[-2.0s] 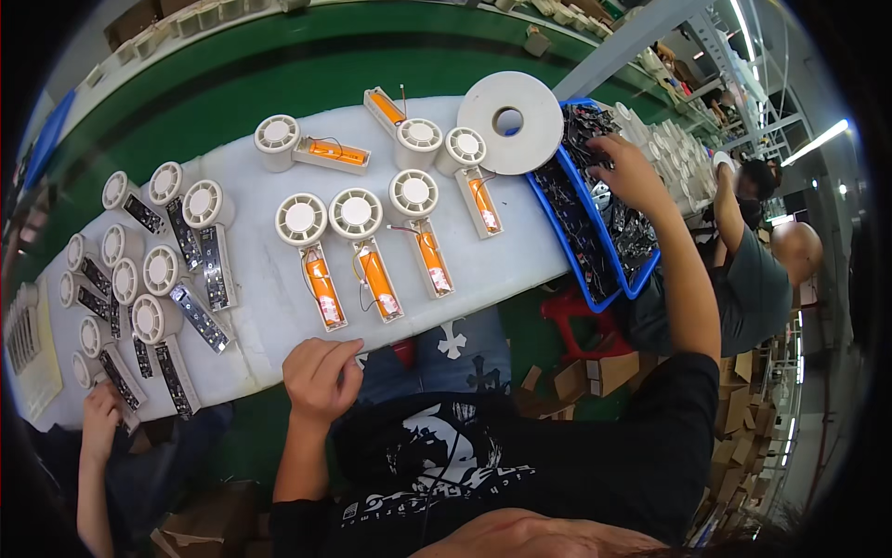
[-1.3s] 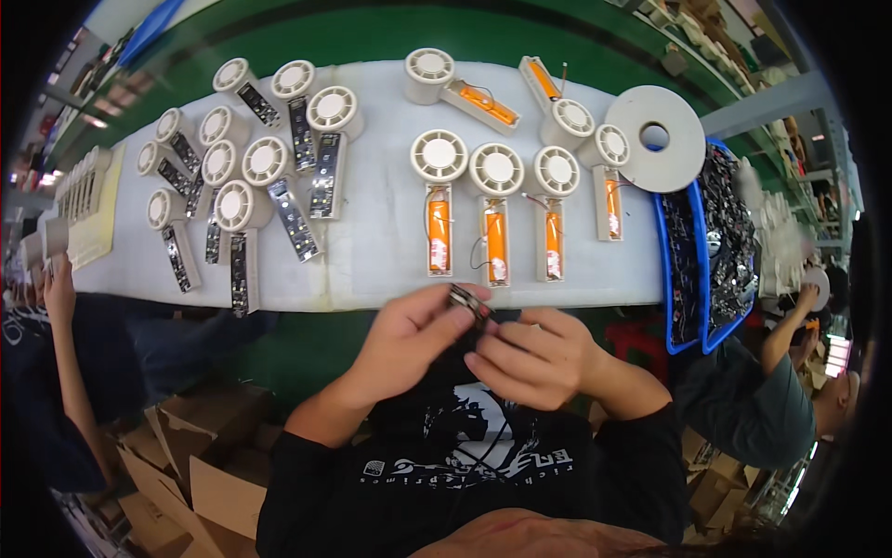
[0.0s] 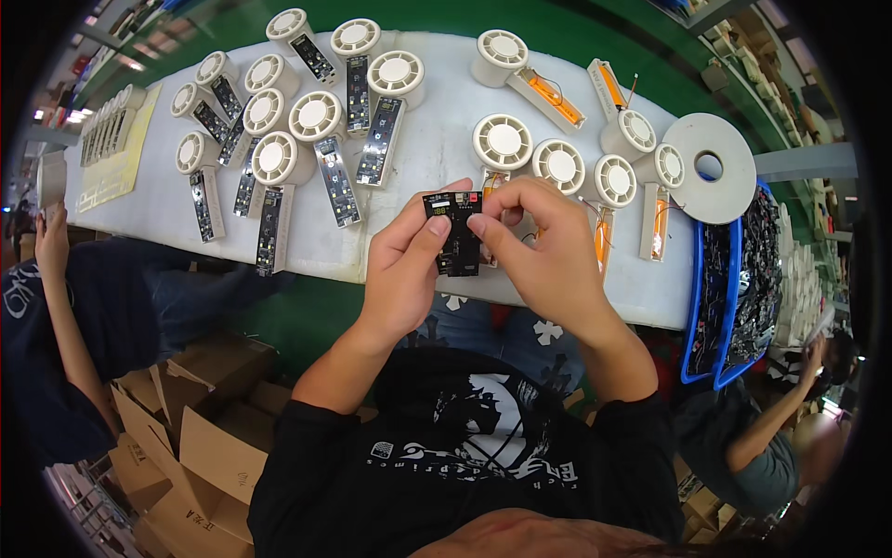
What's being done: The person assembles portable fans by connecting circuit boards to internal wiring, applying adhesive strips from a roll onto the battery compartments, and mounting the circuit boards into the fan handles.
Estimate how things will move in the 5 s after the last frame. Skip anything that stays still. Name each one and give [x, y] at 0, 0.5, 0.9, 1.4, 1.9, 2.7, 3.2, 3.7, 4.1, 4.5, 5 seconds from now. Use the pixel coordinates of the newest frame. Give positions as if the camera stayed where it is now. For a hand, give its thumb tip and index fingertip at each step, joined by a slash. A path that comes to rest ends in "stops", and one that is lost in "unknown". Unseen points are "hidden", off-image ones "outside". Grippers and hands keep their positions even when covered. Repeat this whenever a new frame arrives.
black circuit board: [440, 233] [381, 221] [458, 198] [476, 218] [470, 253] [462, 207] [469, 188] [439, 221] [437, 225] [441, 218] [444, 231]
black circuit board: [467, 233] [447, 253] stops
left hand: [436, 215]/[456, 180] [371, 211]/[390, 178] [472, 206]/[472, 179] [489, 221]/[490, 171] [472, 257]/[484, 188] [481, 209]/[473, 172] [486, 200]/[480, 173] [440, 192]/[465, 180] [451, 204]/[459, 186] stops
right hand: [478, 227]/[487, 213] [486, 197]/[497, 176] [516, 198]/[520, 189] [508, 166]/[508, 147] [501, 216]/[499, 187] [519, 189]/[521, 183] [497, 215]/[497, 202] [491, 206]/[489, 194] [488, 198]/[484, 186] [488, 197]/[486, 185] [482, 201]/[488, 193]

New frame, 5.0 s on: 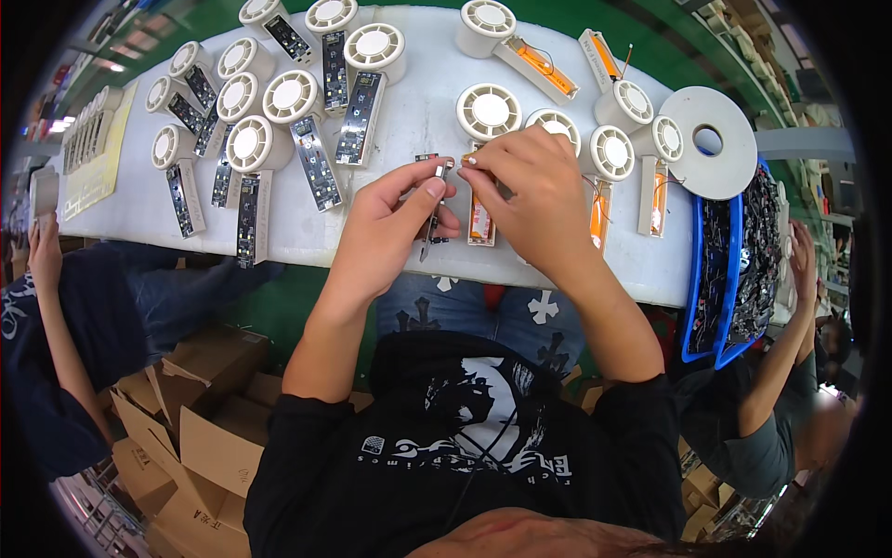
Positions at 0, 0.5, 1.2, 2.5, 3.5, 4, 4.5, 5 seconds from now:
black circuit board: [432, 209] [433, 213] [426, 211] [441, 207] [435, 212] [472, 221] [489, 227] [446, 219]
left hand: [434, 180]/[445, 161] [444, 186]/[449, 163] [439, 196]/[455, 171] [439, 176]/[456, 165] [446, 186]/[469, 173] [456, 210]/[476, 163] [461, 168]/[485, 118] [496, 146]/[518, 106]
right hand: [471, 176]/[478, 168] [471, 175]/[474, 165] [473, 177]/[472, 158] [470, 167]/[472, 157] [469, 176]/[464, 160] [485, 211]/[493, 170] [504, 209]/[515, 189] [496, 240]/[478, 206]

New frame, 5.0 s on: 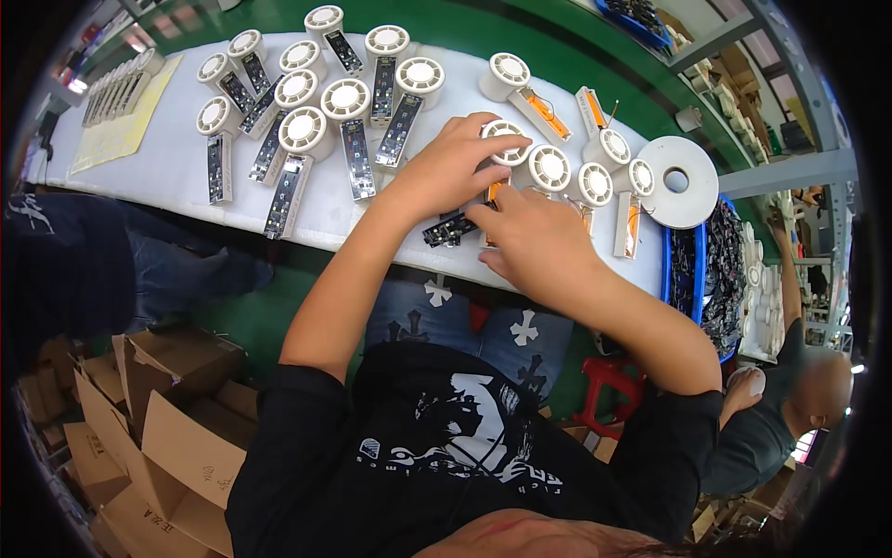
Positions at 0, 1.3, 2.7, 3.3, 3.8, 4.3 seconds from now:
white handheld fan: [500, 165] [487, 188] [486, 181] [485, 184] [491, 179] [478, 170]
black circuit board: [457, 226] [537, 185] [509, 203] [490, 215] [496, 215] [476, 187]
left hand: [503, 173]/[524, 143] [488, 185]/[496, 141] [464, 193]/[474, 158] [485, 198]/[469, 122] [475, 207]/[470, 154] [482, 221]/[467, 191]
right hand: [497, 248]/[486, 217] [549, 196]/[540, 178] [499, 229]/[513, 203] [494, 269]/[498, 211] [512, 242]/[501, 210] [574, 234]/[558, 216]

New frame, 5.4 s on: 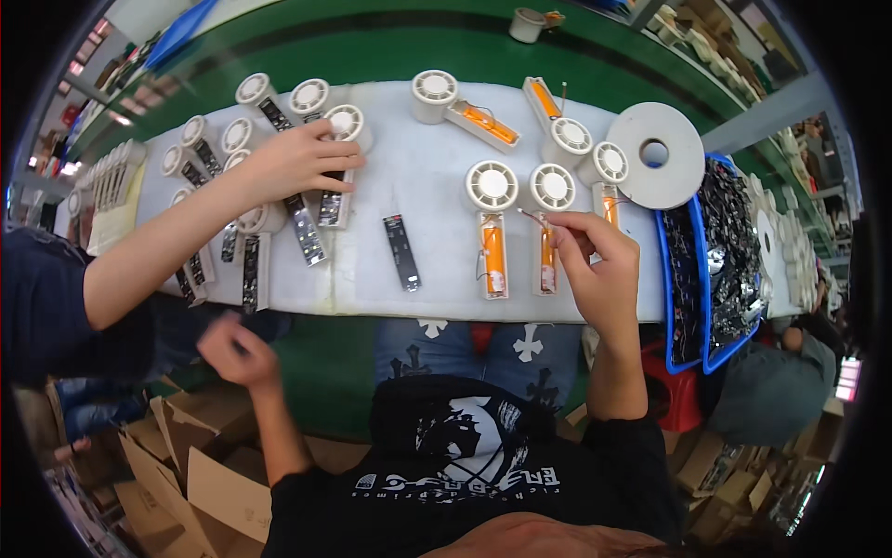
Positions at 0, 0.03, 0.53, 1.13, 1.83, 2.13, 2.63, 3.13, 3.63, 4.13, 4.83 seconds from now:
white handheld fan: [491, 220] [491, 220] [491, 220] [491, 220] [417, 228] stops
white handheld fan: [548, 219] [550, 219] [528, 216] stops
black circuit board: [401, 252] [401, 252] [398, 242] [391, 244] [397, 289] [364, 261] [374, 258] [386, 262] [390, 263] [391, 261] [393, 273]
left hand: [225, 316]/[220, 303] [255, 325]/[255, 313] [413, 249]/[395, 211] [403, 248]/[397, 235] [415, 306]/[443, 277] [390, 259]/[409, 221] [390, 249]/[410, 222] [398, 248]/[423, 235] [395, 250]/[414, 233] [405, 255]/[417, 232] [421, 286]/[424, 254]
right hand: [559, 229]/[551, 216] [562, 227]/[557, 216] [488, 142]/[502, 124] [453, 144]/[487, 137] [435, 219]/[441, 187] [442, 271]/[425, 258] [438, 243]/[439, 235] [430, 246]/[429, 239] [428, 242]/[418, 228] [428, 243]/[420, 229] [439, 254]/[419, 235]

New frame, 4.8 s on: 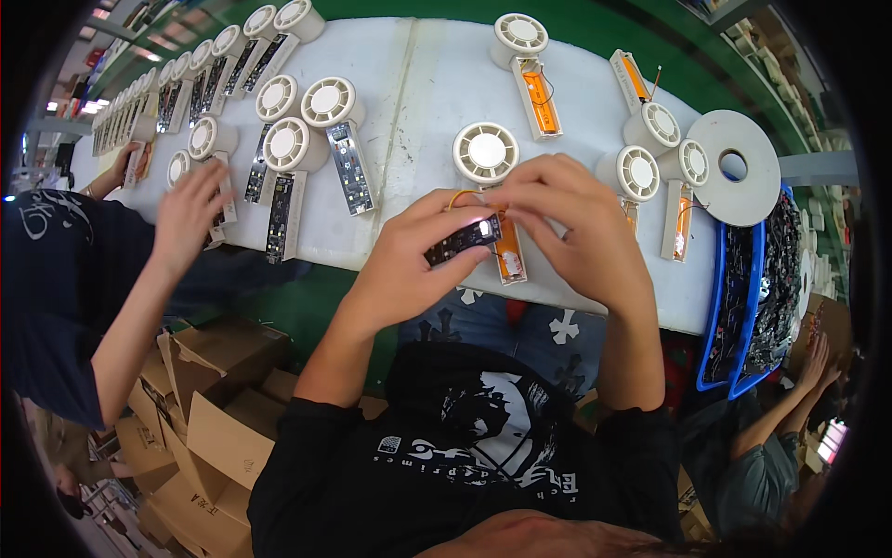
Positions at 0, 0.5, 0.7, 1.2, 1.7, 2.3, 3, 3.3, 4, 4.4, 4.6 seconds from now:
black circuit board: [463, 240] [462, 216] [447, 234] [453, 229] [463, 220] [547, 220] [536, 218] [530, 224] [520, 233] stops
left hand: [478, 253]/[486, 218] [466, 240]/[473, 207] [453, 214]/[474, 199] [460, 215]/[477, 197] [474, 228]/[490, 221] [498, 213]/[529, 165] [492, 200]/[517, 157] [488, 198]/[513, 159] [486, 205]/[483, 123] [494, 210]/[483, 113] [497, 208]/[496, 112]
right hand: [507, 221]/[490, 197] [488, 201]/[486, 184] [487, 204]/[487, 190] [488, 208]/[484, 194] [497, 213]/[485, 198] [571, 231]/[557, 210] [518, 214]/[548, 211] [514, 229]/[542, 215] [508, 246]/[527, 220] [509, 266]/[520, 223] [523, 285]/[525, 226]

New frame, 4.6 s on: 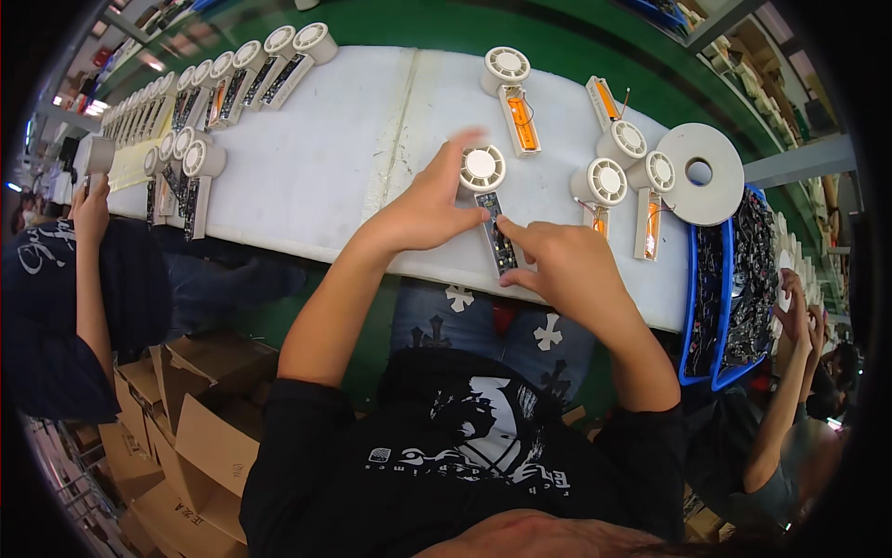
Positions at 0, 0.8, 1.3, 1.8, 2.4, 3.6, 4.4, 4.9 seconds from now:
white handheld fan: [488, 201] [455, 156] [340, 58] stops
white handheld fan: [599, 206] [599, 206] [599, 206] [599, 206] [599, 206] [599, 206] [601, 209] [532, 220]
white handheld fan: outside outside outside outside outside [463, 97] stops
black circuit board: [498, 233] [442, 174] [331, 70] [328, 76] stops
left hand: [481, 215]/[481, 132] [436, 206]/[430, 179] [336, 88]/[330, 76] outside [274, 0]/outside [412, 173]/[438, 157] [492, 246]/[500, 230] [495, 226]/[496, 212]
right hand: [505, 283]/[506, 229] [508, 246]/[492, 207] [510, 243]/[491, 230] [507, 258]/[490, 248] [506, 286]/[489, 264] [746, 243]/[748, 245] [570, 257]/[607, 213] [519, 267]/[539, 220]

